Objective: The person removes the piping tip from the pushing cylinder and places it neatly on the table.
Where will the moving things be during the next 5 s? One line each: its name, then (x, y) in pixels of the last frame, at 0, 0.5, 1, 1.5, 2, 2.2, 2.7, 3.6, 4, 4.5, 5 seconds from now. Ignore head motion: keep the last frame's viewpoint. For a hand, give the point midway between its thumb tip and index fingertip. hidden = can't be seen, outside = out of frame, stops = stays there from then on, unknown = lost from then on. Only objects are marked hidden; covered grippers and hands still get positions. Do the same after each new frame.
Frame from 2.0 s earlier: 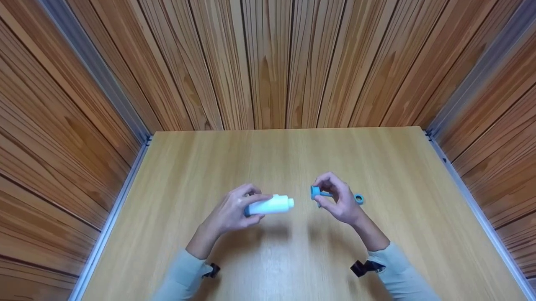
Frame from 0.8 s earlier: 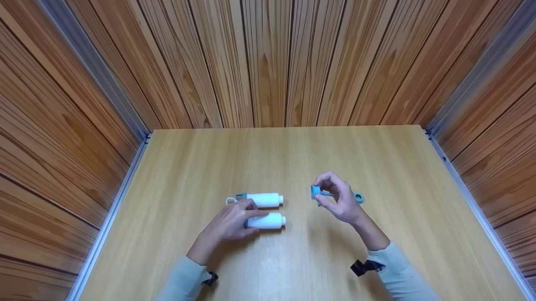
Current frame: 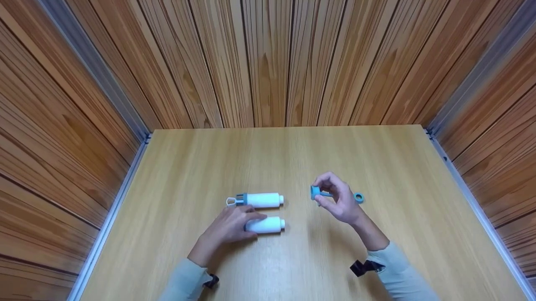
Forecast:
blue screw ring: (315, 192) (315, 192) (316, 192) (314, 191) (308, 192) (304, 192) (297, 194) (291, 192) stops
blue piping tip: (325, 194) (325, 194) (326, 194) (324, 193) (317, 193) (313, 194) (305, 197) (299, 194) stops
left hand: (266, 227) (265, 227) (268, 226) (273, 209) (282, 200) (286, 199) (297, 196) stops
right hand: (319, 192) (319, 192) (319, 191) (317, 191) (312, 192) (307, 193) (300, 196) stops

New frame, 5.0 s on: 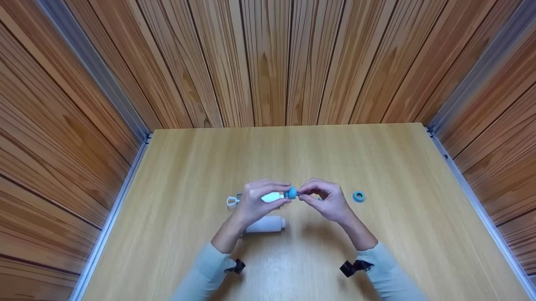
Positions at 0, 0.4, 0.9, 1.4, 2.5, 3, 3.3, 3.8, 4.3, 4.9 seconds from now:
blue screw ring: (292, 193) (294, 192) (298, 193) (300, 190) (317, 185) (330, 184) (341, 187) (351, 192) (356, 200) (359, 211)
blue piping tip: (296, 193) (299, 192) (302, 194) (293, 192) (296, 189) (305, 185) (314, 186) (322, 189) (327, 203) (329, 213)
left hand: (294, 195) (296, 194) (298, 195) (295, 196) (295, 193) (304, 189) (311, 189) (320, 191) (327, 204) (329, 212)
right hand: (304, 196) (302, 193) (302, 194) (306, 192) (323, 188) (337, 187) (347, 190) (358, 195) (361, 203) (364, 212)

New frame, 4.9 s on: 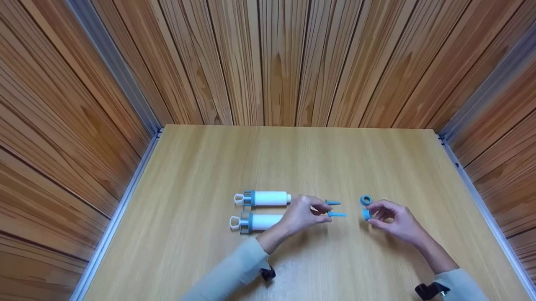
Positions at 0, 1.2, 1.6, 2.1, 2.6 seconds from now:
blue screw ring: (366, 215) (372, 224) stops
blue piping tip: (337, 215) (336, 226) stops
left hand: (336, 214) (337, 226) (337, 227) (338, 225) (332, 214)
right hand: (372, 216) (376, 225) (376, 227) (377, 225) (385, 211)

